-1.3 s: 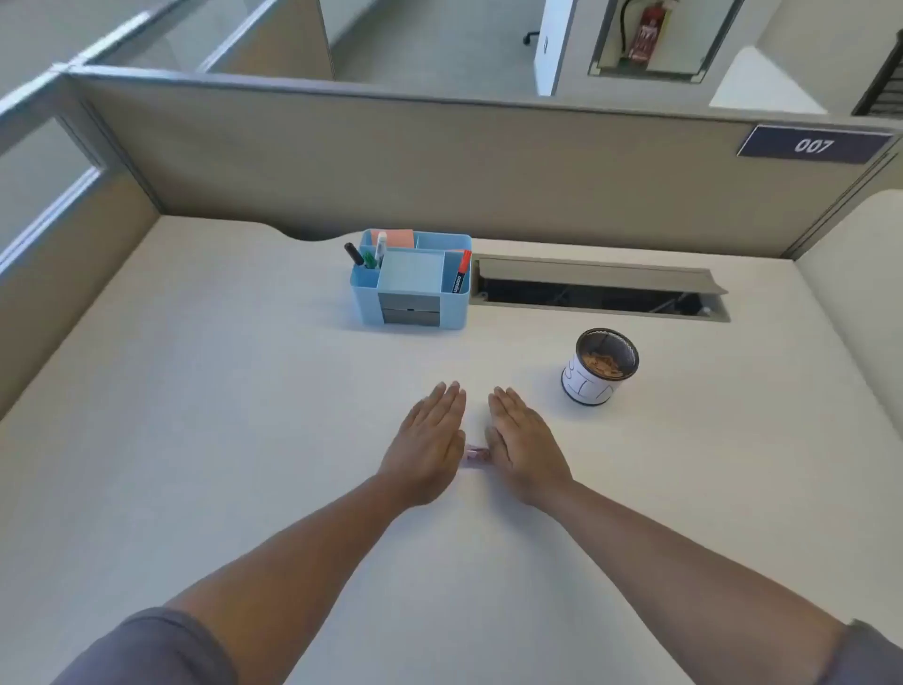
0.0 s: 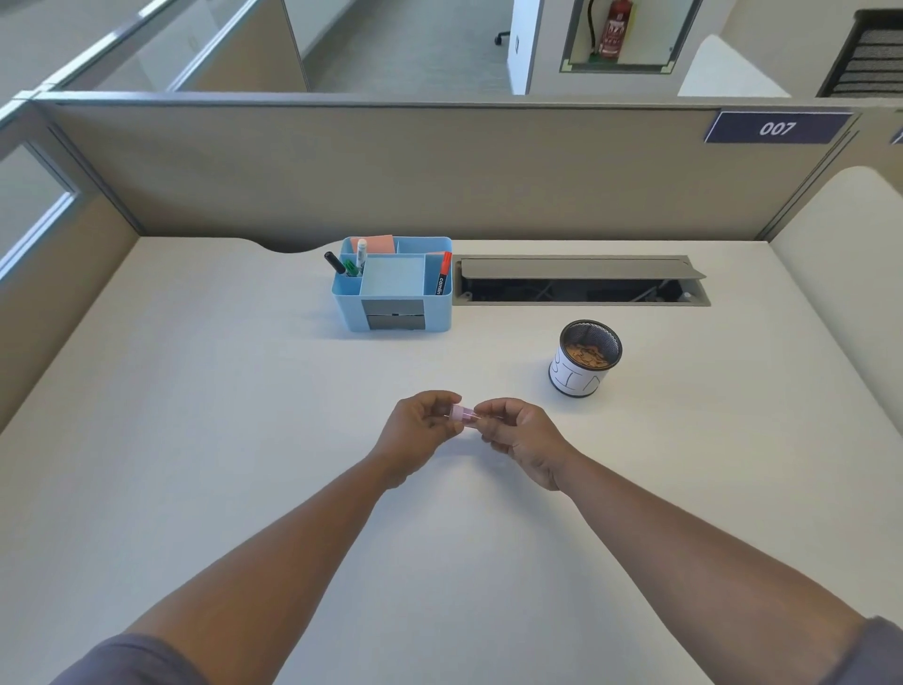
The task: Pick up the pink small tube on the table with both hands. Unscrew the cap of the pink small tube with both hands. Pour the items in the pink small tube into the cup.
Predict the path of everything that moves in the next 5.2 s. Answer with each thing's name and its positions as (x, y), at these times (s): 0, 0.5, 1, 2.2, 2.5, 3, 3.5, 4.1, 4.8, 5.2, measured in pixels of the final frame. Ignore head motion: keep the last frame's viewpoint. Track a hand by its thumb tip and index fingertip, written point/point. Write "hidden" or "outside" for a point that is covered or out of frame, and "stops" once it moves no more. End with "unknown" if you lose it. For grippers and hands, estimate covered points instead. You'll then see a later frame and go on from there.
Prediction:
small pink translucent tube: (470, 418) (470, 421) (469, 412) (486, 398) (509, 388) (594, 347) (598, 357) (603, 346) (604, 341) (525, 369)
pink tube cap: (457, 412) (457, 417) (458, 407) (462, 384) (478, 378) (499, 377) (491, 380) (488, 380) (484, 371) (479, 369)
left hand: (460, 425)/(460, 408) (459, 424)/(459, 410) (461, 416)/(461, 401) (464, 384)/(468, 377) (476, 377)/(482, 371) (499, 377)/(502, 373) (492, 380)/(491, 376) (489, 380)/(488, 375) (484, 374)/(484, 365) (479, 379)/(476, 361)
right hand: (475, 426)/(475, 415) (475, 430)/(473, 416) (476, 429)/(474, 416) (484, 417)/(481, 407) (504, 403)/(502, 395) (600, 363)/(596, 357) (601, 365)/(607, 348) (605, 356)/(609, 344) (612, 346)/(616, 328) (538, 372)/(542, 359)

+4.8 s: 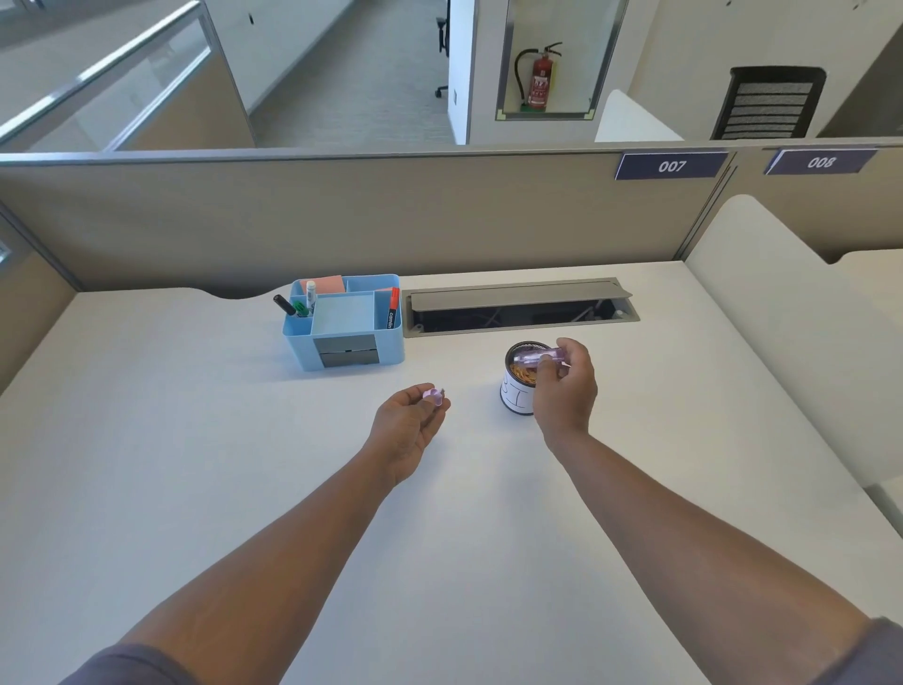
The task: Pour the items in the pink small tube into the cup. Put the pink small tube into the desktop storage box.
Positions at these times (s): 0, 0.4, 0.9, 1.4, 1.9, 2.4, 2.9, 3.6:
small pink translucent tube: (542, 359) (473, 391) (443, 405) (436, 412) (425, 426) (395, 365) (342, 315) (345, 314)
pink tube cap: (435, 397) (429, 395) (421, 405) (417, 412) (411, 418) (376, 360) (323, 313) (322, 314)
left hand: (436, 399)/(436, 391) (431, 405)/(427, 388) (420, 408)/(419, 396) (410, 410)/(414, 404) (406, 416)/(410, 409) (386, 433)/(389, 418) (380, 418)/(385, 402) (380, 411)/(382, 391)
right hand: (550, 363)/(552, 346) (486, 393)/(489, 380) (457, 415)/(458, 396) (453, 421)/(452, 404) (435, 439)/(439, 428) (403, 371)/(403, 368) (360, 317)/(356, 314) (371, 323)/(363, 302)

